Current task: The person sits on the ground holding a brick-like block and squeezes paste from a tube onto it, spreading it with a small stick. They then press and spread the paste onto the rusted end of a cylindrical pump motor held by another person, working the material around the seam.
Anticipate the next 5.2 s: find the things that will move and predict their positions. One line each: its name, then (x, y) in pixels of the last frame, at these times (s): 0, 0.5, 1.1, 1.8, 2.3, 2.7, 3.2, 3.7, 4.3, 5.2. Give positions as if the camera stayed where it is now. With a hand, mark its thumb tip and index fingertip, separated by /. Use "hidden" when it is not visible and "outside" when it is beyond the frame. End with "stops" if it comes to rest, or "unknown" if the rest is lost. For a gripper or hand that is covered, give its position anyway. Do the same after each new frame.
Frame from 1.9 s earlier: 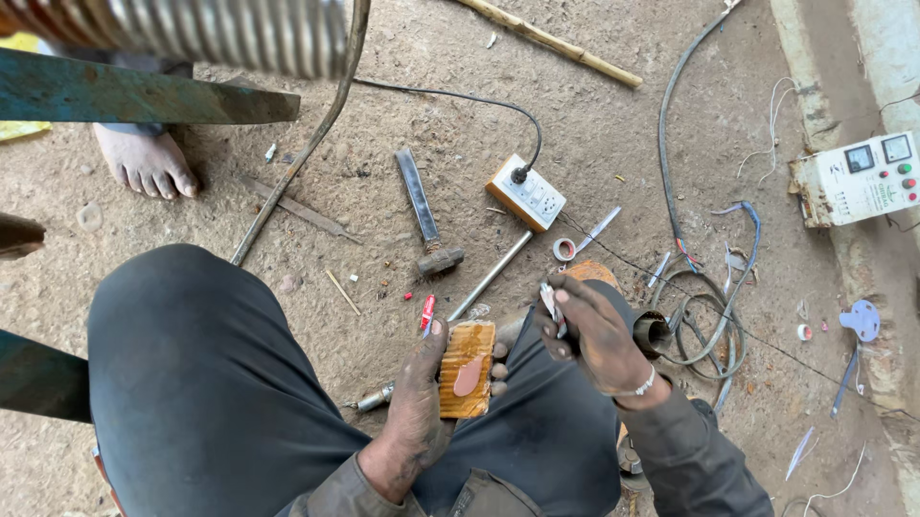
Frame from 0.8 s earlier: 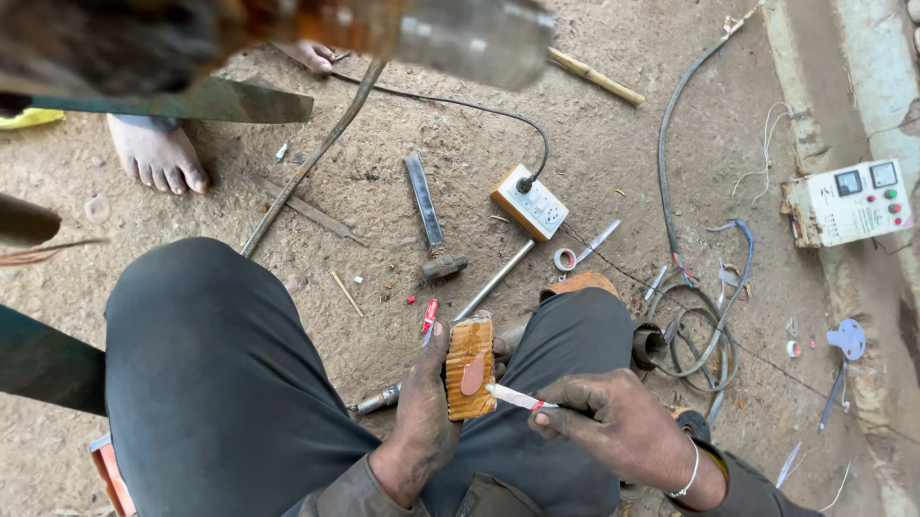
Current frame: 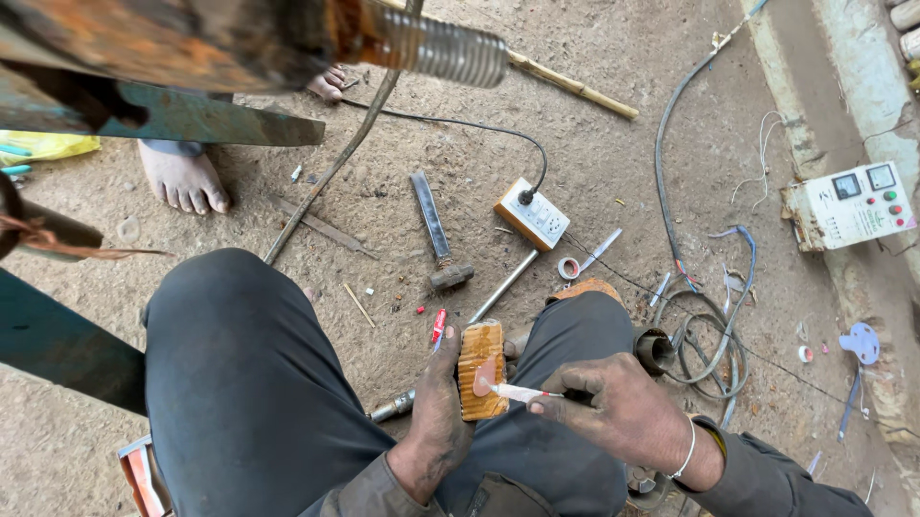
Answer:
small white and red paste tube: (522, 393) (515, 389) (519, 386) (509, 388) (502, 377) (501, 377) (504, 376) (500, 372) (496, 367) (492, 368)
left hand: (447, 331)/(492, 336) (446, 327)/(495, 334) (448, 327)/(499, 337) (447, 326)/(495, 332) (444, 324)/(496, 330) (445, 324)/(496, 332) (447, 323)/(496, 331) (442, 317)/(489, 313) stops
right hand: (541, 411)/(544, 400) (532, 406)/(536, 401) (528, 398)/(540, 384) (526, 398)/(529, 378) (524, 397)/(529, 380) (520, 397)/(527, 381) (531, 397)/(521, 374) (517, 389)/(526, 369) (527, 383)/(515, 359) (512, 377)/(512, 370)

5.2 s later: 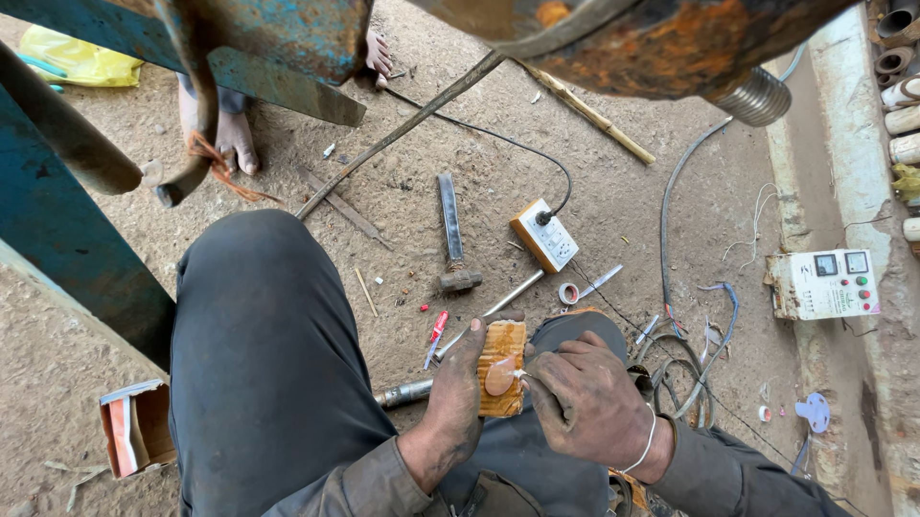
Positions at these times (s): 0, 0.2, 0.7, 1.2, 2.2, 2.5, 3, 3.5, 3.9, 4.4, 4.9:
orange-brown corrugated cardboard piece: (500, 369) (500, 369) (498, 369) (418, 338) (352, 370) (370, 369) (387, 335) (438, 301) (452, 305) stops
small white and red paste tube: (520, 375) (522, 375) (524, 387) (518, 300) (464, 311) stops
thin wooden stick: (367, 292) (367, 292) (367, 292) (367, 292) (367, 292) (366, 281) (459, 249) (520, 291) (534, 337) (523, 337) (499, 338)
left hand: (471, 321)/(516, 321) (472, 320)/(518, 321) (470, 324)/(514, 324) (391, 290)/(429, 284) (302, 328)/(345, 314) (320, 325)/(366, 313) (346, 288)/(392, 277) (407, 252)/(445, 249) (425, 261)/(460, 258) (427, 263)/(465, 267) (427, 264)/(467, 266)
right hand: (533, 387)/(535, 380) (533, 387)/(537, 377) (535, 403)/(543, 394) (545, 312)/(532, 298) (368, 295)/(371, 281) (376, 289)/(373, 276) (461, 277)/(469, 255) (540, 321)/(535, 299) (549, 363)/(562, 357) (529, 365)/(542, 344) (519, 370)/(529, 352)

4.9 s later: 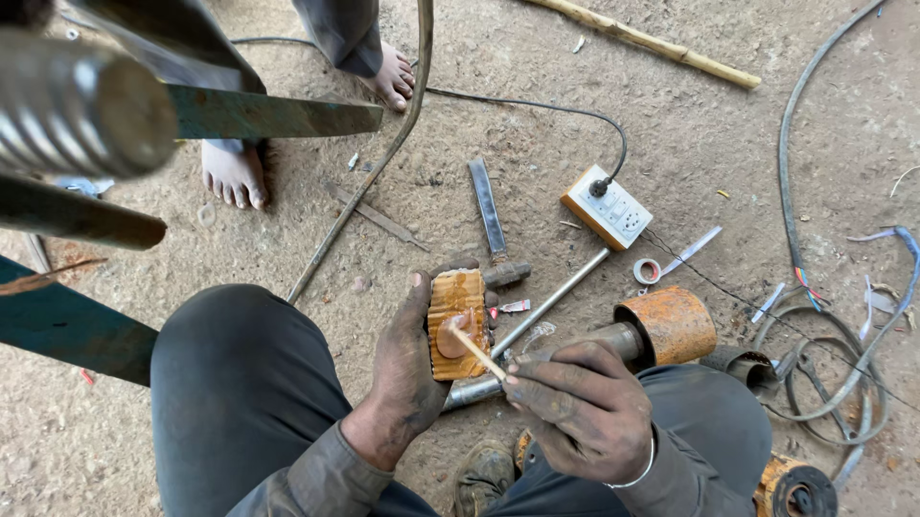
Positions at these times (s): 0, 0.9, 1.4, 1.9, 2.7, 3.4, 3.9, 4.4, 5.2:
orange-brown corrugated cardboard piece: (459, 325) (452, 327) (451, 327) (456, 330) (449, 339) (464, 375) (683, 480) hidden hidden
thin wooden stick: (489, 363) (488, 370) (489, 375) (473, 377) (486, 369) (510, 433) outside hidden hidden
left hand: (415, 279)/(468, 273) (411, 283)/(464, 271) (404, 283)/(459, 272) (406, 285)/(461, 276) (408, 292)/(460, 290) (412, 324)/(475, 326) (599, 350)/(713, 388) unknown
right hand: (518, 400)/(519, 382) (517, 406)/(514, 388) (517, 414)/(516, 400) (511, 413)/(505, 393) (502, 409)/(512, 393) (532, 472)/(555, 465) outside unknown

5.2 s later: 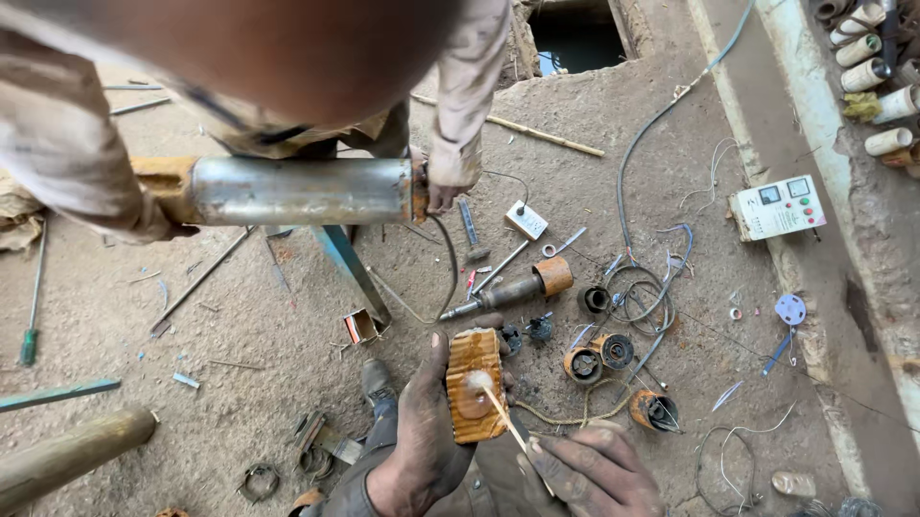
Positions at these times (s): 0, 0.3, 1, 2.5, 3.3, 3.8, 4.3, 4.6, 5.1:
orange-brown corrugated cardboard piece: (476, 385) (433, 403) (414, 392) (414, 362) (398, 367) (391, 374) (394, 375) (394, 380) (396, 385)
thin wooden stick: (515, 434) (474, 452) (454, 445) (458, 392) (438, 436) (427, 415) (424, 437) (428, 443) (439, 432)
left hand: (434, 336)/(493, 328) (390, 350)/(453, 340) (371, 337)/(438, 328) (360, 323)/(418, 317) (351, 324)/(411, 312) (340, 326)/(403, 310) (345, 327)/(409, 316) stops
right hand: (522, 463)/(532, 452) (483, 485)/(493, 476) (462, 474)/(468, 469) (484, 431)/(488, 430) (454, 469)/(461, 451) (439, 456)/(448, 438) (436, 466)/(442, 449) (438, 469)/(448, 455) (444, 470)/(453, 457)

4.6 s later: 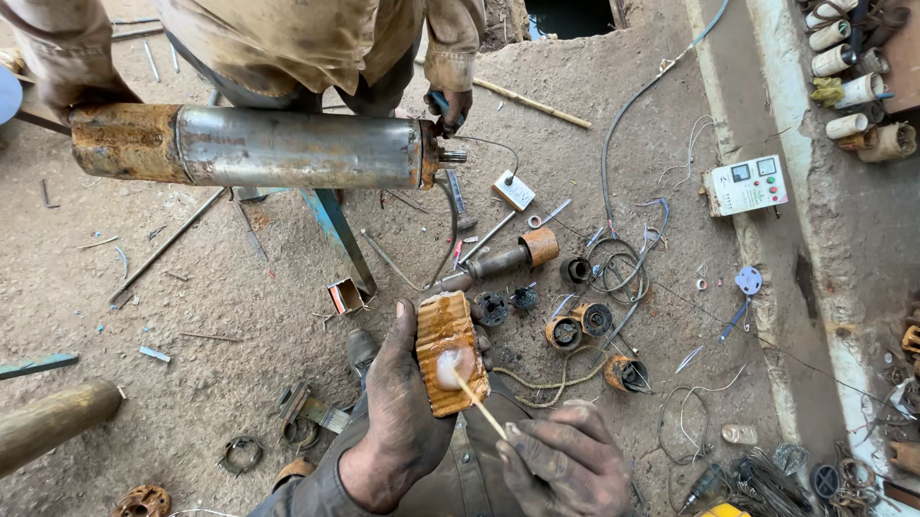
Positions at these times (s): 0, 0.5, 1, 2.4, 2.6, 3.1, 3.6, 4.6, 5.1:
orange-brown corrugated cardboard piece: (450, 353) (454, 358) (455, 363) (449, 339) (471, 302) (512, 242) (459, 237) (399, 283) (384, 273)
thin wooden stick: (487, 415) (499, 405) (488, 416) (493, 384) (515, 352) (562, 276) (507, 276) (439, 318) (429, 318)
left hand: (398, 305)/(463, 292) (402, 306)/(466, 291) (400, 310)/(466, 292) (400, 287)/(461, 274) (422, 254)/(477, 247) (458, 201)/(503, 194) (405, 188)/(458, 179) (345, 230)/(416, 227) (333, 222)/(406, 218)
right hand: (498, 441)/(512, 427) (506, 441)/(518, 429) (502, 449)/(516, 440) (502, 420)/(518, 405) (527, 371)/(544, 355) (576, 296)/(595, 271) (537, 313)/(548, 285) (453, 351)/(466, 334) (443, 343)/(455, 319)

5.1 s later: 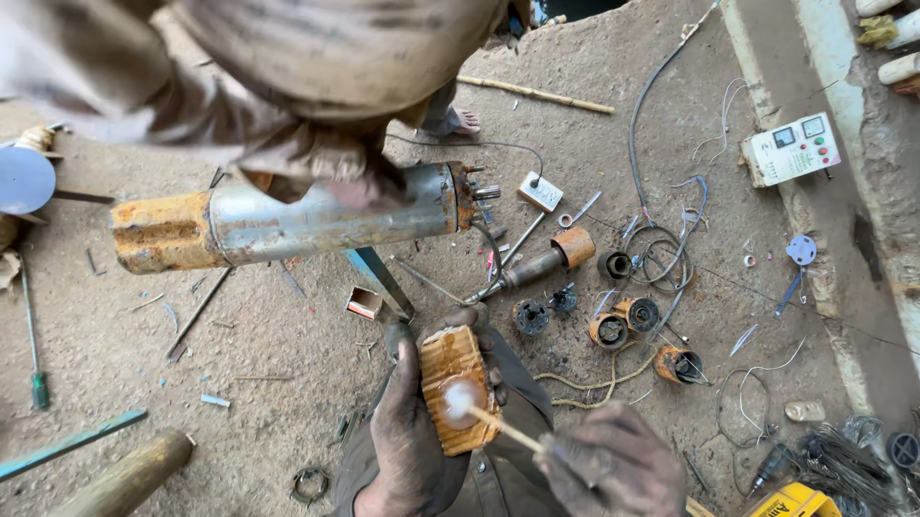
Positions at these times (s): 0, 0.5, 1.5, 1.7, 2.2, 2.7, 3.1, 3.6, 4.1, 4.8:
orange-brown corrugated cardboard piece: (459, 389) (443, 386) (454, 398) (453, 398) (455, 402) (450, 412) (451, 406) (453, 397) (448, 378) (436, 362)
thin wooden stick: (512, 432) (482, 441) (513, 439) (490, 455) (507, 441) (491, 463) (498, 441) (482, 433) (487, 436) (471, 411)
left hand: (399, 343)/(470, 319) (382, 334)/(451, 309) (392, 350)/(459, 324) (392, 349)/(460, 323) (395, 356)/(461, 328) (386, 363)/(451, 334) (390, 356)/(458, 328) (387, 347)/(454, 321) (386, 333)/(454, 310) (373, 319)/(441, 292)
right hand: (530, 456)/(543, 437) (505, 460)/(520, 443) (529, 462)/(546, 447) (517, 470)/(533, 454) (520, 475)/(539, 461) (512, 487)/(533, 469) (513, 468)/(532, 455) (503, 461)/(519, 448) (510, 458)/(523, 445) (492, 435)/(508, 428)

